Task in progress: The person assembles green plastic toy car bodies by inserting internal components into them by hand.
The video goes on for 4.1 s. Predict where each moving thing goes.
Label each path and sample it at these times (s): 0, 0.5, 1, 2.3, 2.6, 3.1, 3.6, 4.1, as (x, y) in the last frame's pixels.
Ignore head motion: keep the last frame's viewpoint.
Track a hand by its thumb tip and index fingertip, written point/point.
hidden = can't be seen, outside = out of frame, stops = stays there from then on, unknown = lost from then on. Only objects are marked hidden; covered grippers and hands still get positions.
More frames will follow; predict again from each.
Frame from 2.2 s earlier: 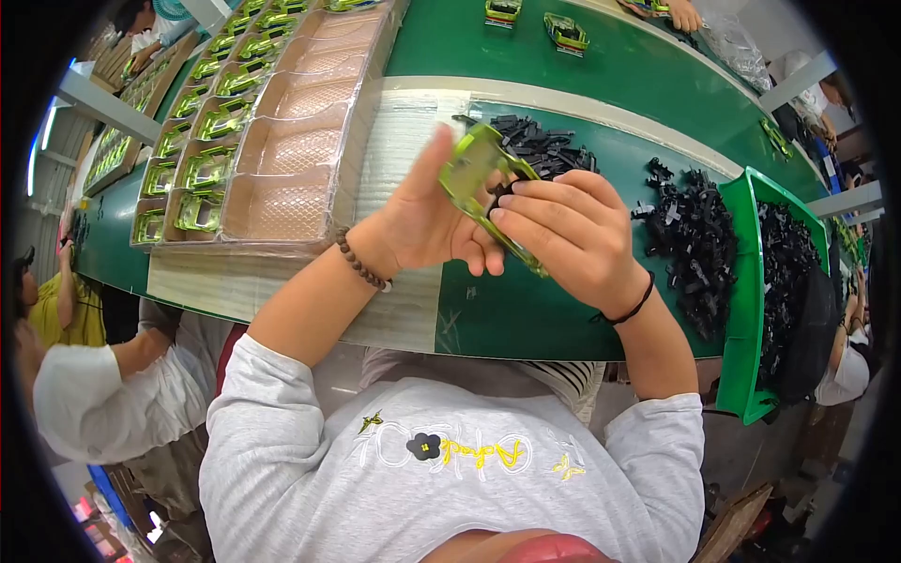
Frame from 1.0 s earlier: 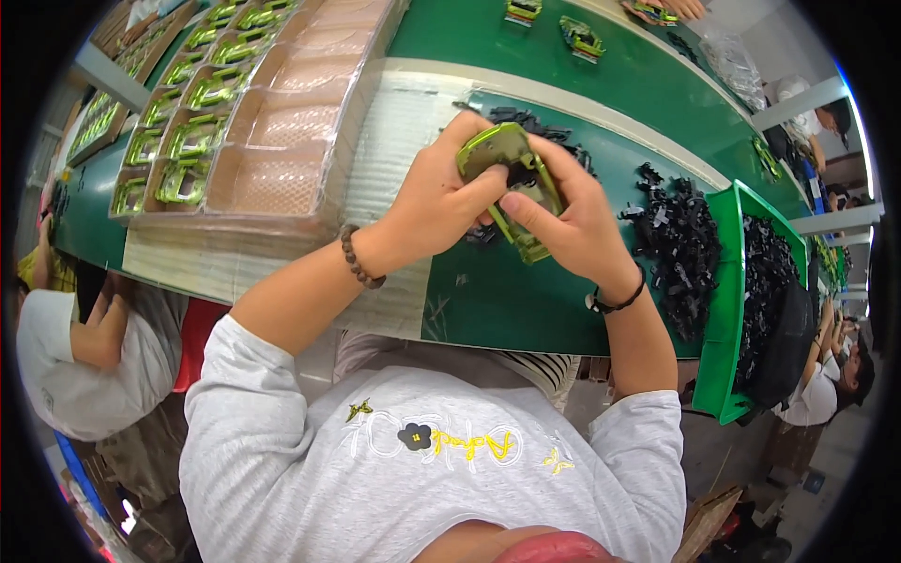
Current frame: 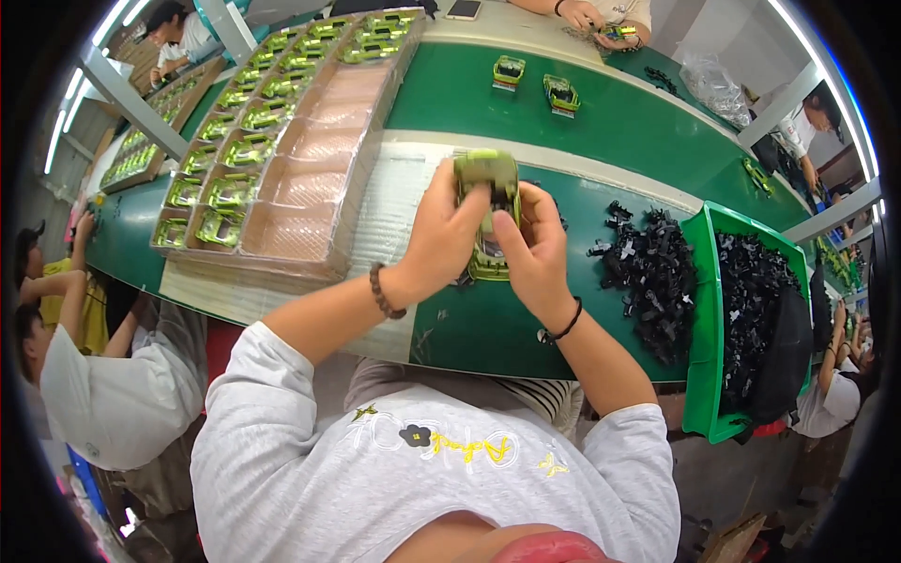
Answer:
green toy car body: (487, 208) (449, 70) (508, 76) stops
green toy car body: (369, 52) (369, 52) (377, 54) (456, 206) (451, 212) (564, 191) (532, 227) (492, 220)
small black plastic insert: hidden hidden hidden (611, 208) (589, 178) (560, 185) (527, 194) (489, 206)
left hand: (482, 190)/(489, 172) (444, 60)/(427, 62) (360, 63)/(364, 62) (430, 163)/(466, 166) (428, 159)/(471, 165) (500, 190)/(528, 173) (526, 263)/(530, 201) (472, 166)/(523, 188)
right hand: (492, 219)/(505, 182) (491, 229)/(501, 196) (558, 188)/(563, 168) (615, 209)/(607, 195) (587, 189)/(580, 173) (541, 229)/(532, 209) (515, 260)/(505, 240) (509, 234)/(494, 215)

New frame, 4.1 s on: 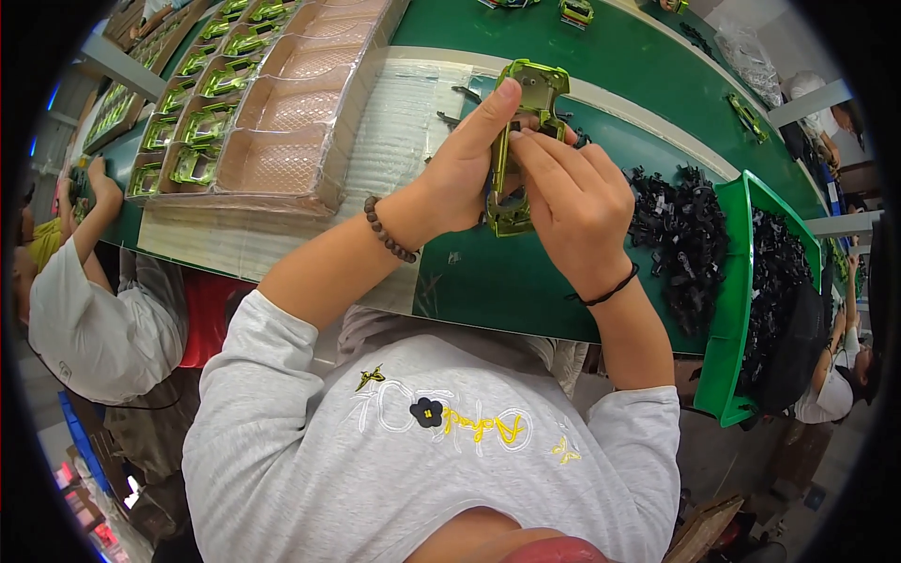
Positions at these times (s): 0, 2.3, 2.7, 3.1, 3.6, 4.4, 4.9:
green toy car body: (525, 145) outside stops
green toy car body: hidden outside outside outside (492, 108) (521, 142) (514, 107)
small black plastic insert: hidden hidden hidden hidden (629, 154) (633, 123) (623, 110)
left hand: (502, 78)/(560, 113) outside outside outside (445, 54)/(509, 79) (483, 73)/(554, 106) (420, 43)/(525, 88)
right hand: (541, 164)/(526, 140) (566, 156)/(556, 134) (557, 146)/(548, 125) (646, 160)/(631, 149) (633, 158)/(627, 151) (646, 125)/(645, 96) (627, 128)/(631, 87)

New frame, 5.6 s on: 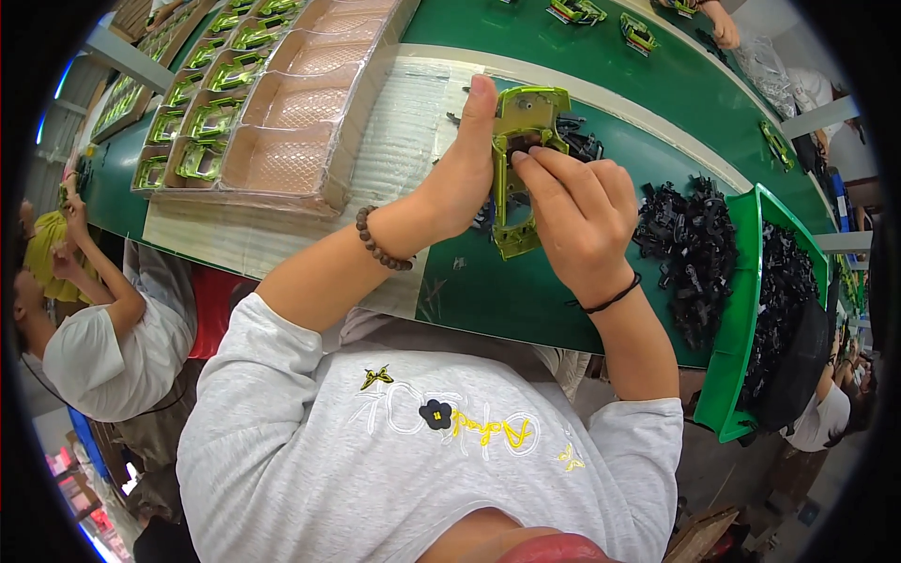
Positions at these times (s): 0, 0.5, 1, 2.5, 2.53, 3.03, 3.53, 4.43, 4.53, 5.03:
green toy car body: (528, 169) (525, 172) (541, 154) outside stops
small black plastic insert: (524, 142) (521, 150) (548, 133) hidden hidden hidden hidden hidden hidden hidden
left hand: (470, 71)/(559, 129) (460, 83)/(556, 140) (506, 101)/(548, 112) outside outside outside outside outside outside outside
right hand: (543, 184)/(526, 159) (536, 180)/(522, 157) (554, 171)/(553, 145) (594, 159)/(599, 136) (595, 160)/(599, 138) (596, 177)/(592, 157) (577, 163)/(571, 137) (597, 171)/(594, 151) (593, 176)/(587, 157) (600, 173)/(593, 157)

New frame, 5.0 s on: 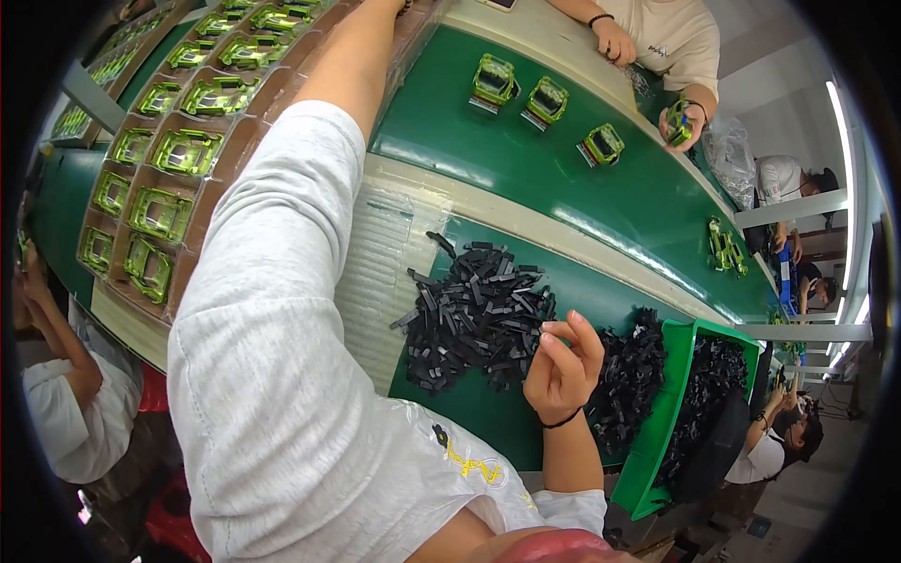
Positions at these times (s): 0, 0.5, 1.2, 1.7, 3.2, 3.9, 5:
green toy car body: hidden outside (512, 394) (469, 358) (478, 390) (474, 380) (477, 308)
small black plastic insert: hidden hidden hidden (600, 304) (486, 354) (481, 344) (498, 262)
left hand: outside outside (494, 318)/(521, 310) (429, 275)/(489, 293) (461, 348)/(496, 327) (472, 348)/(476, 316) (504, 245)/(509, 224)
right hand: (547, 339)/(545, 337) (528, 334)/(529, 328) (526, 324)/(522, 278) (606, 312)/(612, 301) (488, 379)/(486, 362) (486, 350)/(486, 316) (496, 372)/(528, 313)

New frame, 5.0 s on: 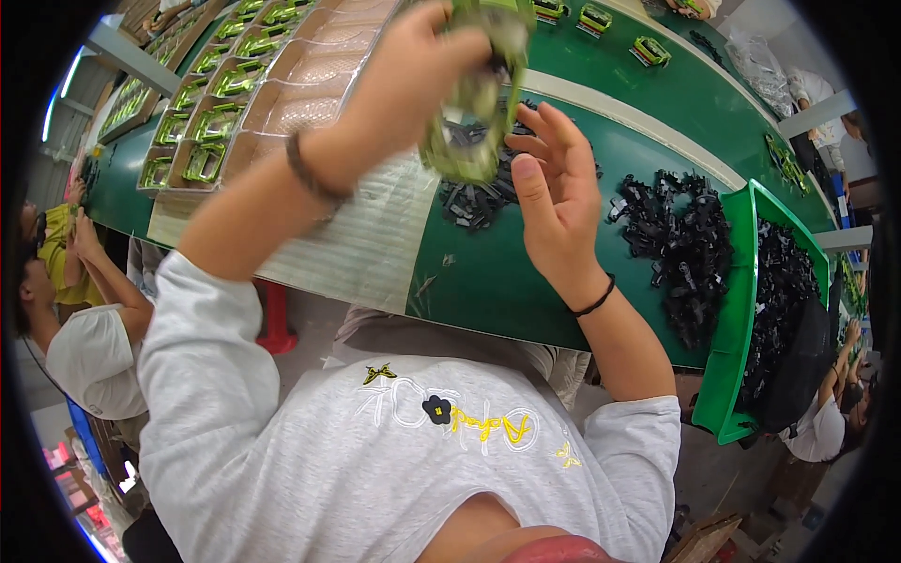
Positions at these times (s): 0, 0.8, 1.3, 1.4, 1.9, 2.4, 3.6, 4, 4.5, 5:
green toy car body: (549, 8) (549, 8) (530, 8) (527, 8) (536, 17) stops
green toy car body: (479, 87) (518, 1) stops
green toy car body: (204, 163) (204, 163) (204, 163) (204, 163) (206, 170) (218, 150) (471, 171) (528, 190) (494, 173) (492, 180)
small black plastic insert: hidden hidden hidden hidden hidden (654, 193) (473, 195) (485, 174) (499, 147) (497, 153)
left hand: (491, 37)/(499, 34) outside (545, 28)/(547, 14) (536, 34)/(547, 9) (209, 193)/(202, 176) (235, 160)/(208, 103) (454, 100)/(535, 132) (530, 235)/(516, 118) (472, 119)/(515, 101) (476, 141)/(504, 120)
right hand: (517, 162)/(541, 110) (534, 149)/(533, 128) (541, 150)/(535, 133) (548, 149)/(538, 134) (563, 121)/(556, 110) (662, 201)/(653, 183) (520, 198)/(500, 186) (496, 220)/(486, 193) (508, 191)/(497, 159) (521, 191)/(502, 170)

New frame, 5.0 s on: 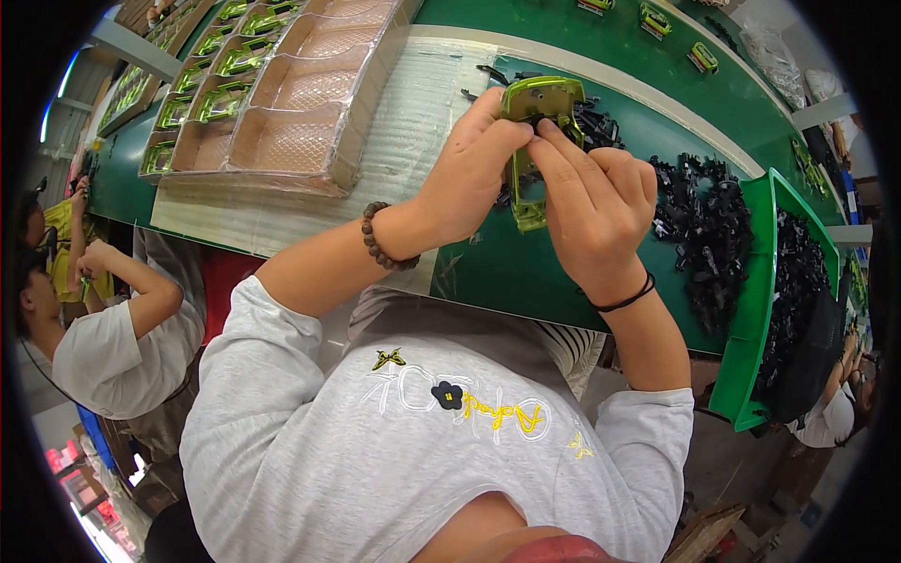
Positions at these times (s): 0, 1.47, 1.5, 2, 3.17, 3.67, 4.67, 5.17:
green toy car body: (538, 149) (497, 1) outside outside outside stops
green toy car body: (222, 101) (222, 101) (222, 101) (222, 101) (222, 101) (222, 101) (376, 79) (522, 118)
small black plastic insert: (539, 124) outside outside hidden hidden hidden hidden hidden
left hand: (519, 110)/(545, 92) outside outside outside unknown
right hand: (561, 164)/(545, 141) (566, 160)/(583, 113) (566, 158)/(582, 114) (584, 146)/(589, 115) unknown

